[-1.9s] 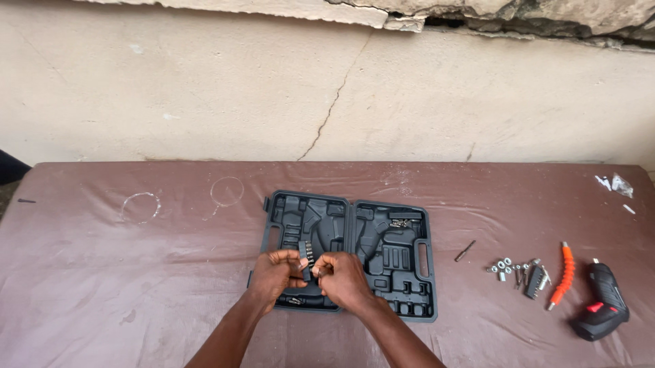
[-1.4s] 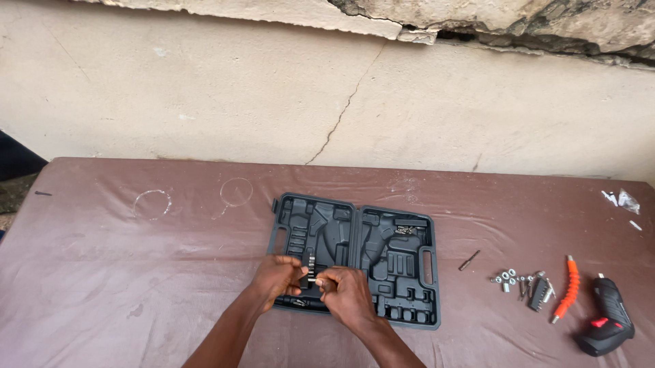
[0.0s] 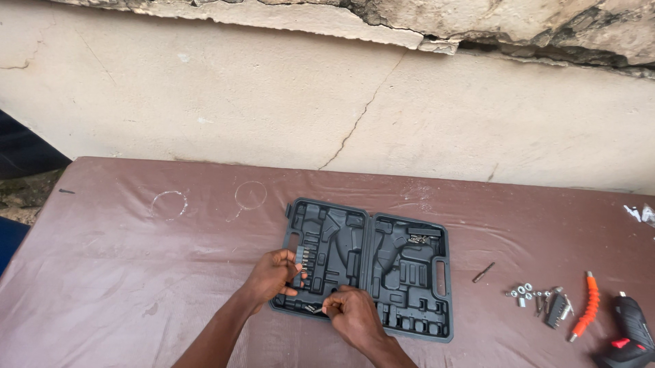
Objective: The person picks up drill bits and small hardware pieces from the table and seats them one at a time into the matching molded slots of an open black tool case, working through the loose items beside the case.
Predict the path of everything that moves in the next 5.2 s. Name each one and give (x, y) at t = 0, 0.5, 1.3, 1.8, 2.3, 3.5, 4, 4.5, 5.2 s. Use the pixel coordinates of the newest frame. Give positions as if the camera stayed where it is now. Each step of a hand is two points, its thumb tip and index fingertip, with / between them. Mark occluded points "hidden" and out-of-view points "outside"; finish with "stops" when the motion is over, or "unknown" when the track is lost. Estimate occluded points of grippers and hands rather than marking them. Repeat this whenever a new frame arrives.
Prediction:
gray bit holder strip: (300, 266) (308, 268) (321, 248) (331, 259) (331, 262) (332, 266) (334, 269) (334, 269) (328, 265)
small metal screwdriver bit: (318, 310) (321, 311) (356, 256) (342, 256) (337, 263) (339, 269) (340, 273) stops
left hand: (301, 266)/(303, 267) (307, 267)/(310, 267) (326, 250)/(325, 250) (332, 259)/(335, 259) (332, 260)/(333, 259) (334, 264)/(334, 266) (337, 264)/(333, 266) (337, 262)/(335, 267) (329, 260)/(330, 262)
right hand: (327, 308)/(326, 309) (327, 312)/(327, 312) (356, 255)/(354, 259) (343, 252)/(340, 260) (336, 265)/(336, 267) (339, 270)/(338, 276) (337, 271)/(338, 281) (343, 274)/(340, 280) (351, 274)/(349, 276)

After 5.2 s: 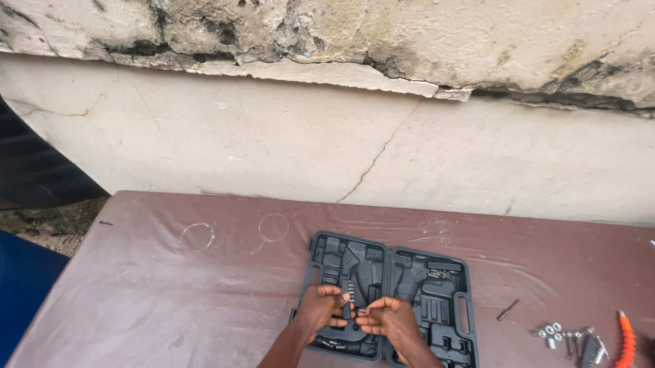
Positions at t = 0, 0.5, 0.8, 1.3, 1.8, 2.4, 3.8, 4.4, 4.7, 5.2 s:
gray bit holder strip: (347, 300) (332, 288) (325, 283) (321, 285) (325, 292) (333, 302) (345, 314) (346, 315) (343, 310) (322, 289)
small metal screwdriver bit: (361, 311) (366, 303) (358, 306) (340, 324) hidden hidden hidden hidden hidden hidden
small metal screwdriver bit: hidden hidden hidden hidden (321, 342) (343, 324) (350, 317) (352, 316) (350, 312) (365, 303)
left hand: (347, 294)/(349, 297) (334, 285)/(336, 291) (327, 277)/(331, 286) (321, 282)/(326, 285) (327, 288)/(330, 293) (336, 297)/(337, 300) (345, 305)/(345, 305) (348, 311)/(348, 307) (345, 305)/(346, 300) (322, 286)/(326, 287)
right hand: (370, 309)/(367, 311) (369, 299)/(364, 297) (357, 302)/(358, 307) (345, 322)/(338, 320) (331, 339)/(327, 338) (347, 320)/(339, 317) (351, 317)/(349, 321) (353, 316)/(351, 324) (352, 312)/(351, 322) (368, 306)/(369, 307)

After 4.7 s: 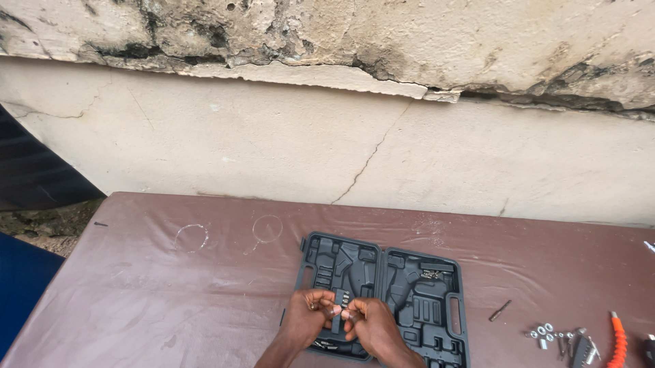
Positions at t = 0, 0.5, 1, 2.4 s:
gray bit holder strip: (338, 311) (315, 290) (318, 302) (315, 308)
small metal screwdriver bit: (344, 313) (360, 304) (363, 303) (320, 340)
left hand: (340, 306)/(340, 300) (316, 287)/(320, 288) (327, 306)/(324, 298) (322, 308)/(322, 304)
right hand: (346, 313)/(345, 323) (363, 307)/(363, 308) (366, 308)/(360, 297) (322, 344)/(328, 342)

